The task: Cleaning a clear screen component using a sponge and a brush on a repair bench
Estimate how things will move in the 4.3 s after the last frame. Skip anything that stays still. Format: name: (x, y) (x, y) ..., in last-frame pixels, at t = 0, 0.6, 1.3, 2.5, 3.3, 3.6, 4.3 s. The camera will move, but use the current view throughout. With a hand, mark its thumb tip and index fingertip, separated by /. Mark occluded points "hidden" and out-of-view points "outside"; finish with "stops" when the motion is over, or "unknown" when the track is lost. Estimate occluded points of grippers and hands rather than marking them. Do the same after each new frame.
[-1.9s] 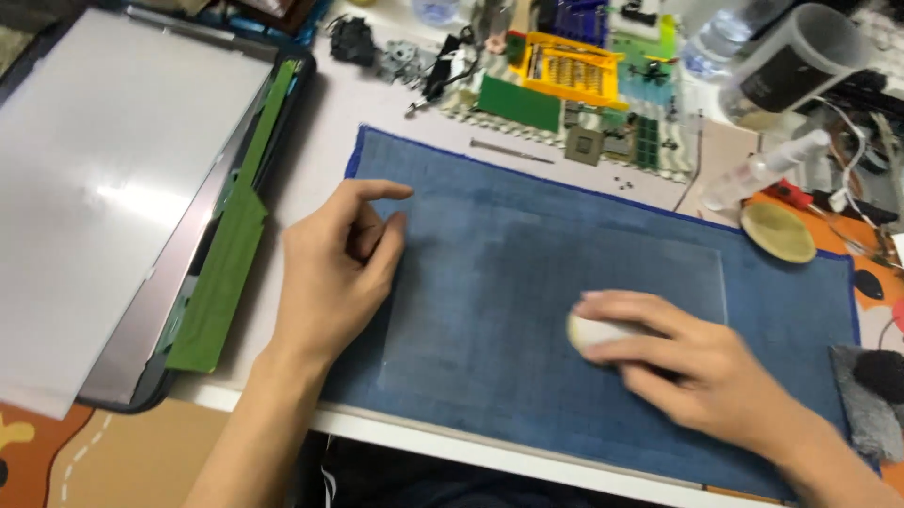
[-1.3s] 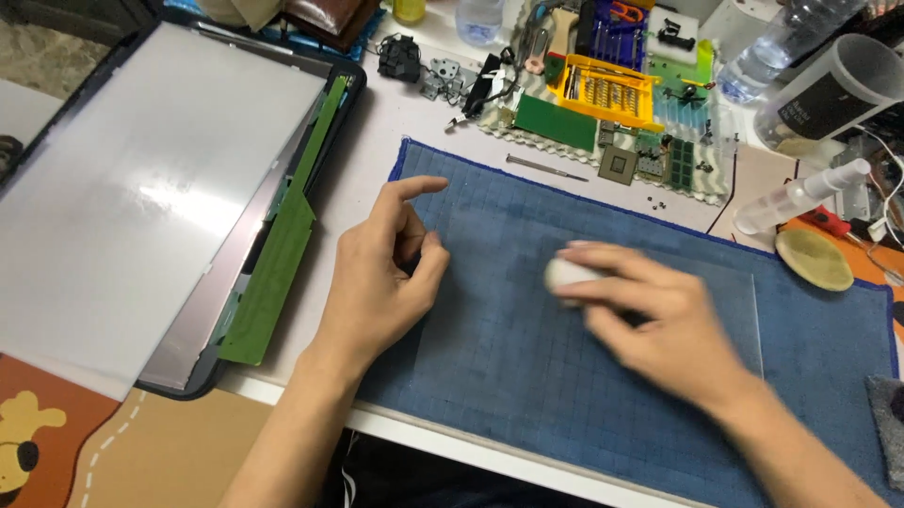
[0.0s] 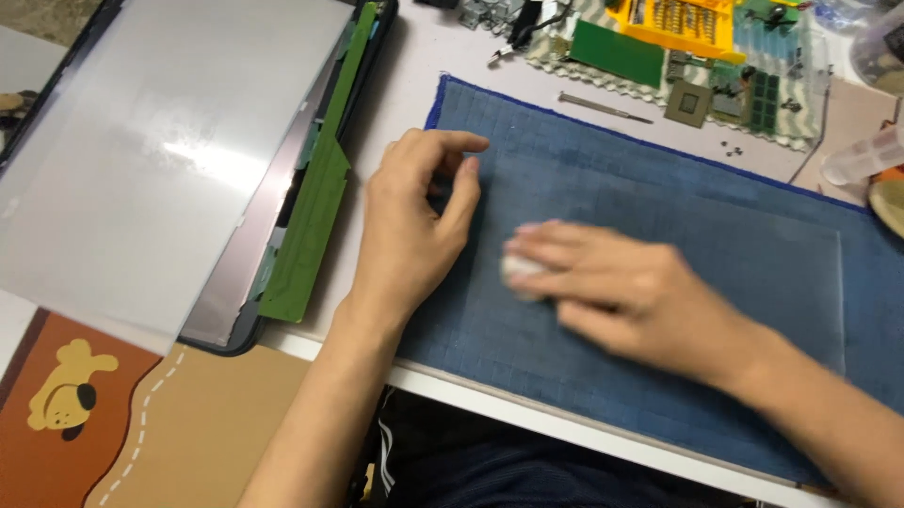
round white and yellow sponge: (531, 268) (506, 284) (590, 287) (771, 374) (717, 382) (663, 319) (628, 302)
left hand: (469, 162)/(485, 152) (493, 183)/(504, 174) (516, 195)/(519, 180) (503, 195)/(509, 180) (513, 197)/(517, 183) stops
right hand: (541, 303)/(504, 273) (527, 325)/(491, 293) (610, 316)/(580, 291) (784, 408)/(763, 373) (753, 417)/(702, 381) (689, 360)/(654, 332) (650, 332)/(601, 312)

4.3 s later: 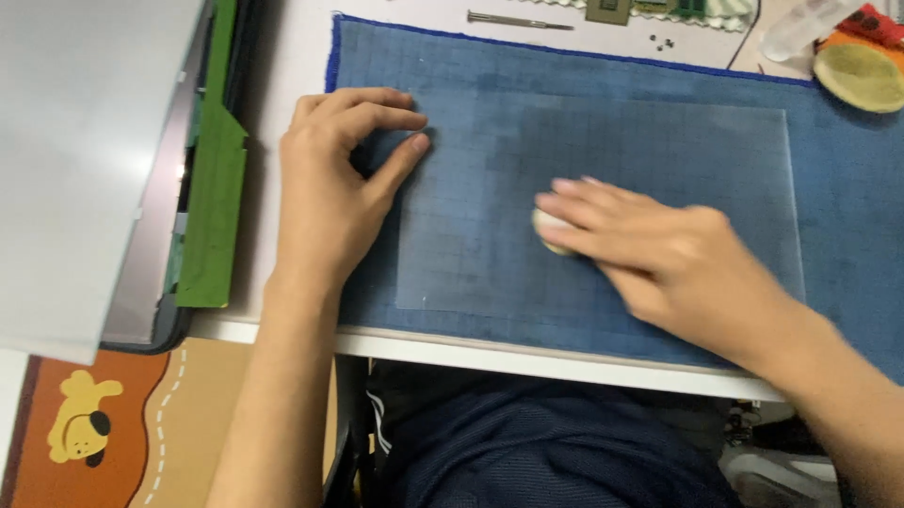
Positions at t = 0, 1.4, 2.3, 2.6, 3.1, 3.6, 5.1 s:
round white and yellow sponge: (562, 227) (441, 269) (486, 114) (517, 130) (482, 204) (536, 263) (510, 189)
left hand: (425, 137)/(425, 125) (332, 80)/(374, 52) (371, 91)/(366, 42) (415, 136)/(386, 52) (414, 135)/(390, 55) (414, 137)/(394, 64) (417, 134)/(401, 65)
right hand: (590, 253)/(534, 242) (495, 267)/(419, 276) (507, 150)/(461, 132) (535, 159)/(488, 146) (534, 219)/(470, 215) (590, 272)/(514, 277) (546, 201)/(496, 198)

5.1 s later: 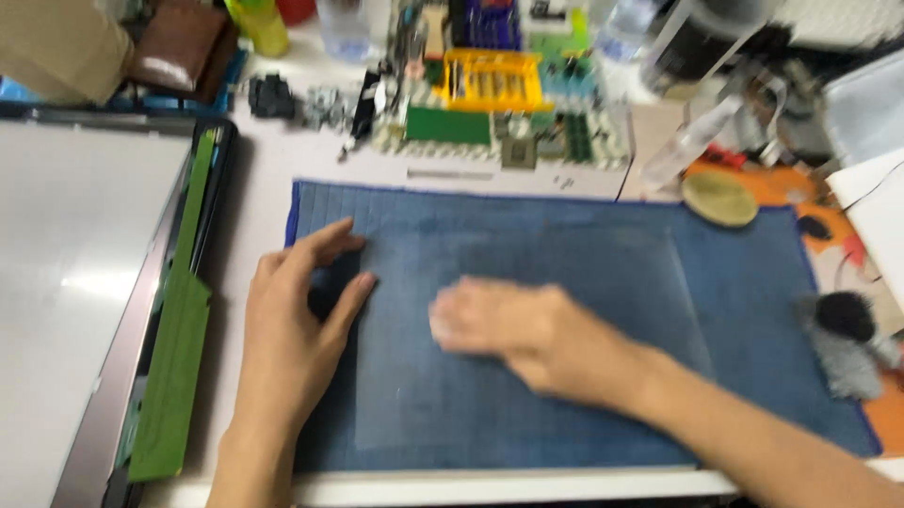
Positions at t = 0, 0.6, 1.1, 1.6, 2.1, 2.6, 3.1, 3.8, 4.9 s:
round white and yellow sponge: (455, 320) (555, 267) (543, 271) (563, 375) (618, 390) (625, 273) (619, 241) (688, 360) (465, 393)
right hand: (488, 326)/(443, 332) (564, 287)/(526, 276) (567, 302)/(527, 280) (589, 398)/(552, 385) (646, 406)/(604, 393) (629, 299)/(604, 269) (643, 270)/(606, 250) (714, 383)/(667, 371) (478, 413)/(443, 413)

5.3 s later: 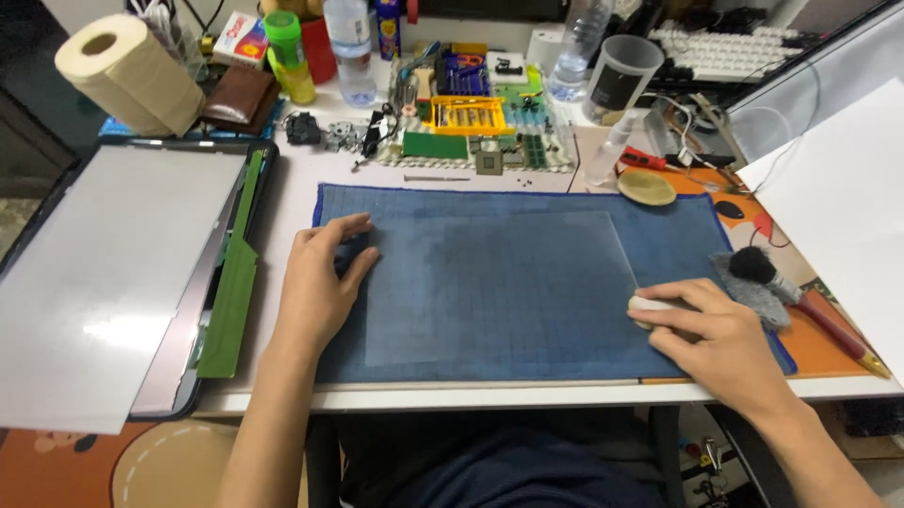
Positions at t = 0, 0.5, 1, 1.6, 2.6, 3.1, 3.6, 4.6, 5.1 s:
clear plastic screen sheet: (501, 285) (501, 285) (501, 285) (501, 285) (501, 285) (500, 288) (496, 271) (503, 273) (484, 260)
round white and yellow sponge: (653, 310) (376, 301) (629, 281) (393, 276) (490, 232) (657, 223) (669, 232) stops
left hand: (374, 254)/(368, 218) (346, 233)/(359, 211) (348, 238)/(356, 210) (323, 226)/(341, 202) (334, 233)/(330, 212) (335, 232)/(342, 219) (348, 225)/(360, 208) (369, 229)/(381, 212) (403, 227)/(417, 210)
right hand: (651, 325)/(628, 310) (375, 322)/(365, 298) (624, 300)/(602, 276) (403, 294)/(385, 277) (484, 244)/(470, 231) (635, 220)/(641, 193) (668, 224)/(659, 210) (739, 238)/(720, 172) (682, 211)/(681, 153)

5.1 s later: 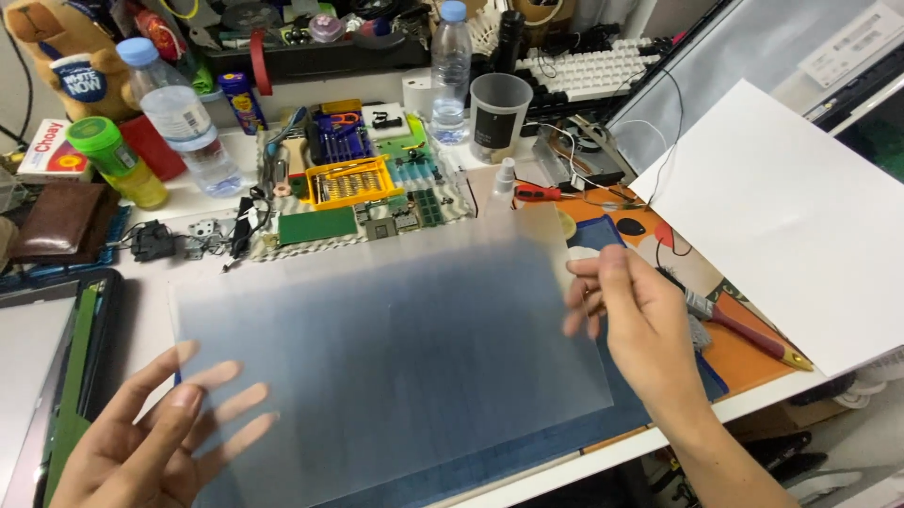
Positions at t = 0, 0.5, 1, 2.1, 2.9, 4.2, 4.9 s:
clear plastic screen sheet: (393, 360) (393, 358) (398, 356) (387, 371) (428, 302) (374, 322) (405, 335)
left hand: (269, 376)/(295, 334) (261, 372)/(289, 333) (239, 375)/(268, 340) (212, 400)/(233, 364) (179, 392)/(187, 336) (149, 414)/(155, 376) (213, 430)/(218, 428)
right hand: (576, 284)/(562, 214) (565, 290)/(549, 224) (574, 294)/(556, 232) (443, 326)/(449, 264) (608, 266)/(611, 214) (568, 285)/(562, 248) (595, 336)/(592, 288)

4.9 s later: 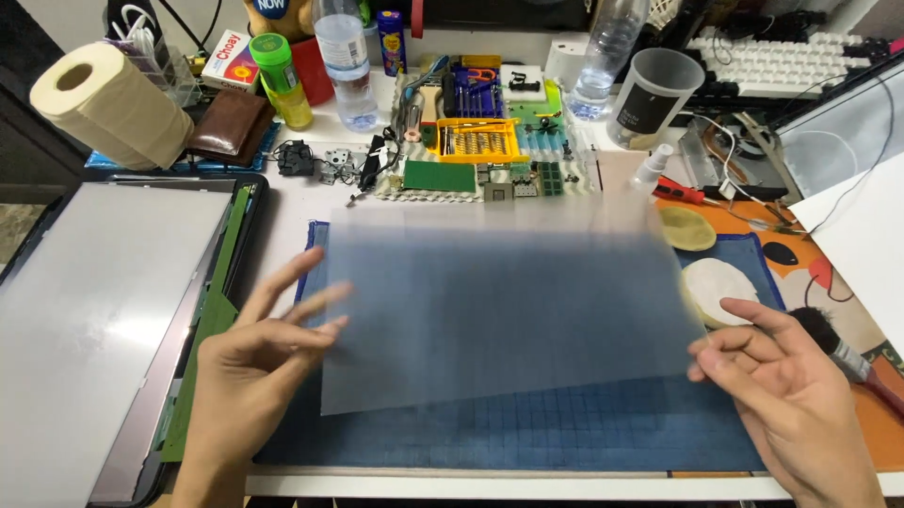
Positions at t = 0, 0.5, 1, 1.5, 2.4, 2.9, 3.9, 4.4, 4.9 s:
clear plastic screen sheet: (501, 299) (524, 308) (522, 311) (474, 323) (470, 319) (475, 333) (492, 336) stops
small clear spray bottle: (643, 181) (643, 181) (643, 181) (643, 181) (643, 181) (643, 181) (459, 283) (504, 264) (687, 279)
left hand: (333, 334)/(340, 333) (323, 311)/(328, 271) (319, 312)/(329, 274) (327, 306)/(339, 268) (320, 302)/(335, 258) (344, 303)/(355, 264) (265, 296)/(254, 254) (242, 302)/(239, 265) (243, 304)/(242, 270)
right hand: (711, 357)/(719, 306) (700, 396)/(720, 312) (704, 368)/(717, 305) (314, 356)/(308, 267) (603, 291)/(612, 243) (681, 291)/(705, 246) (428, 279)/(413, 269) (475, 261)/(456, 255) (656, 276)/(635, 274)

